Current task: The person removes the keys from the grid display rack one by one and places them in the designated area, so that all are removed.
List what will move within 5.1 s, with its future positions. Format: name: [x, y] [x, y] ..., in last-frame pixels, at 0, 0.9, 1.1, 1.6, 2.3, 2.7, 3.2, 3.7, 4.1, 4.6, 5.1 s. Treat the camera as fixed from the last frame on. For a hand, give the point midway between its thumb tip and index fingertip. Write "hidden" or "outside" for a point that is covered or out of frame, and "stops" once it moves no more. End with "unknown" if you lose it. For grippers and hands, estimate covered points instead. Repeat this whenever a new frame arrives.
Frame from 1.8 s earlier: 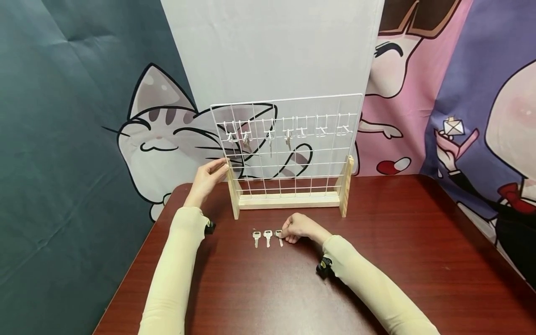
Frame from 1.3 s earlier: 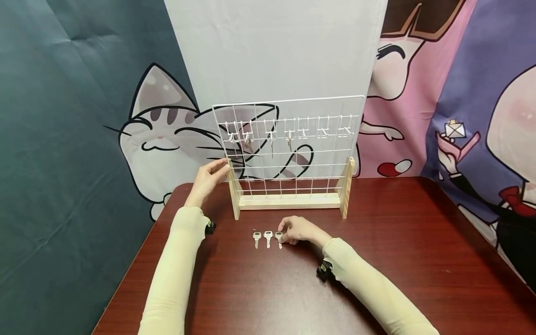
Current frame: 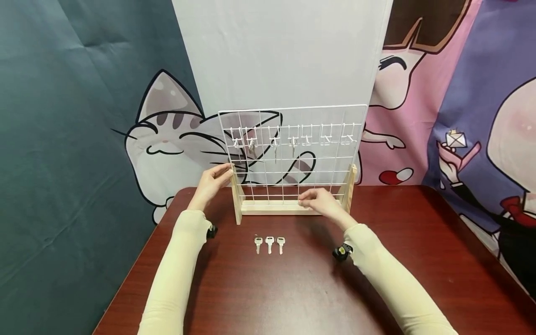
silver key: [293, 151] [293, 151] [291, 151] [296, 154] [298, 159] [302, 183] [305, 191] [302, 199] [305, 206] [304, 222] [300, 236]
right hand: [298, 202] [294, 152] [291, 150] [295, 152] [298, 159] [303, 180] [304, 188] [302, 195] [305, 202] [304, 218] [299, 232]

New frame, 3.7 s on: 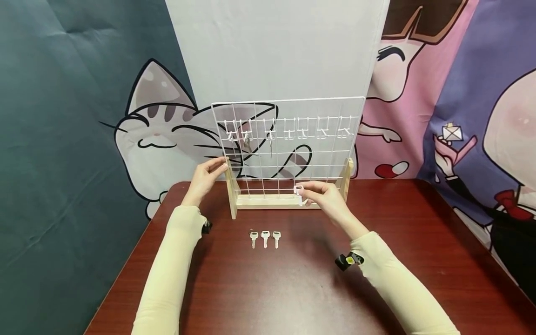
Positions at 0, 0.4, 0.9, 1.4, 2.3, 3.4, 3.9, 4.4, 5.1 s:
silver key: [298, 194] [301, 201] [300, 217] [296, 231] [288, 235] stops
right hand: [298, 190] [302, 197] [300, 213] [295, 227] [287, 233] [288, 234] [290, 230] [298, 212] [295, 171]

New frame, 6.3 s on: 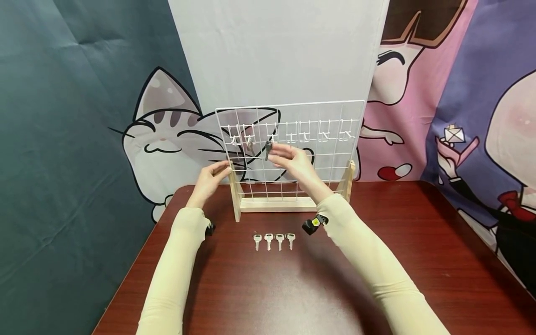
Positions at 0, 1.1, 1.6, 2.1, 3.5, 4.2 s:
silver key: [269, 149] [274, 153] [279, 152] [286, 157] [316, 175] [316, 201]
right hand: [269, 151] [275, 151] [279, 152] [286, 157] [316, 169] [315, 199]

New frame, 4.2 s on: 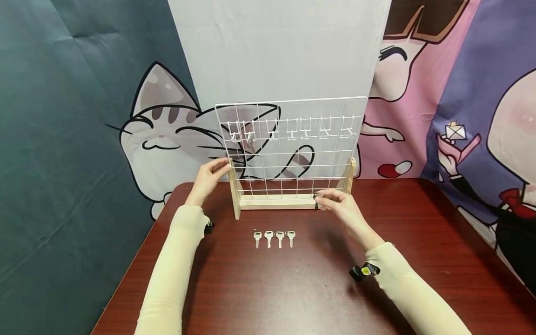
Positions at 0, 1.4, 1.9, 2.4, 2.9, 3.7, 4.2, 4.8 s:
silver key: [317, 199] [303, 233] [300, 234] stops
right hand: [316, 197] [303, 234] [302, 236] [302, 235] [302, 235] [302, 236] [304, 234] [321, 220]

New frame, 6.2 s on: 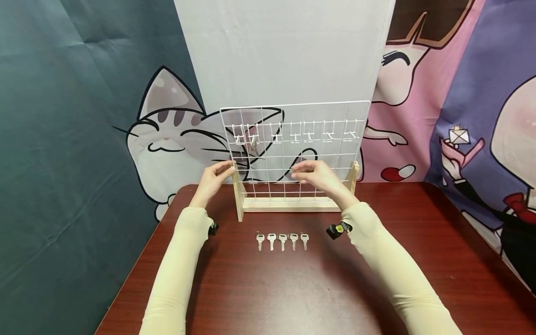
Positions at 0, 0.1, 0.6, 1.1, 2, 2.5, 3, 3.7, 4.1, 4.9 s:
silver key: [254, 146] [254, 146] [254, 146] [254, 146] [253, 147] [251, 150] [252, 150] [247, 152] [248, 151] [270, 156]
right hand: [291, 173] [288, 170] [273, 156] [264, 153] [254, 146] [253, 149] [254, 147] [248, 149] [249, 150] [271, 156]

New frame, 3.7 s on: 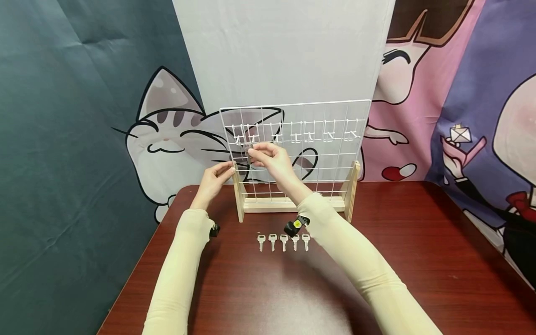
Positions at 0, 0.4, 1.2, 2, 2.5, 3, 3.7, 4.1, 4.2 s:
silver key: [247, 153] [248, 151] [271, 156] [291, 164] [297, 172] [307, 186] [317, 213] [316, 225] [316, 226]
right hand: [248, 150] [250, 151] [272, 156] [293, 161] [300, 169] [309, 180] [317, 209] [316, 221] [316, 223]

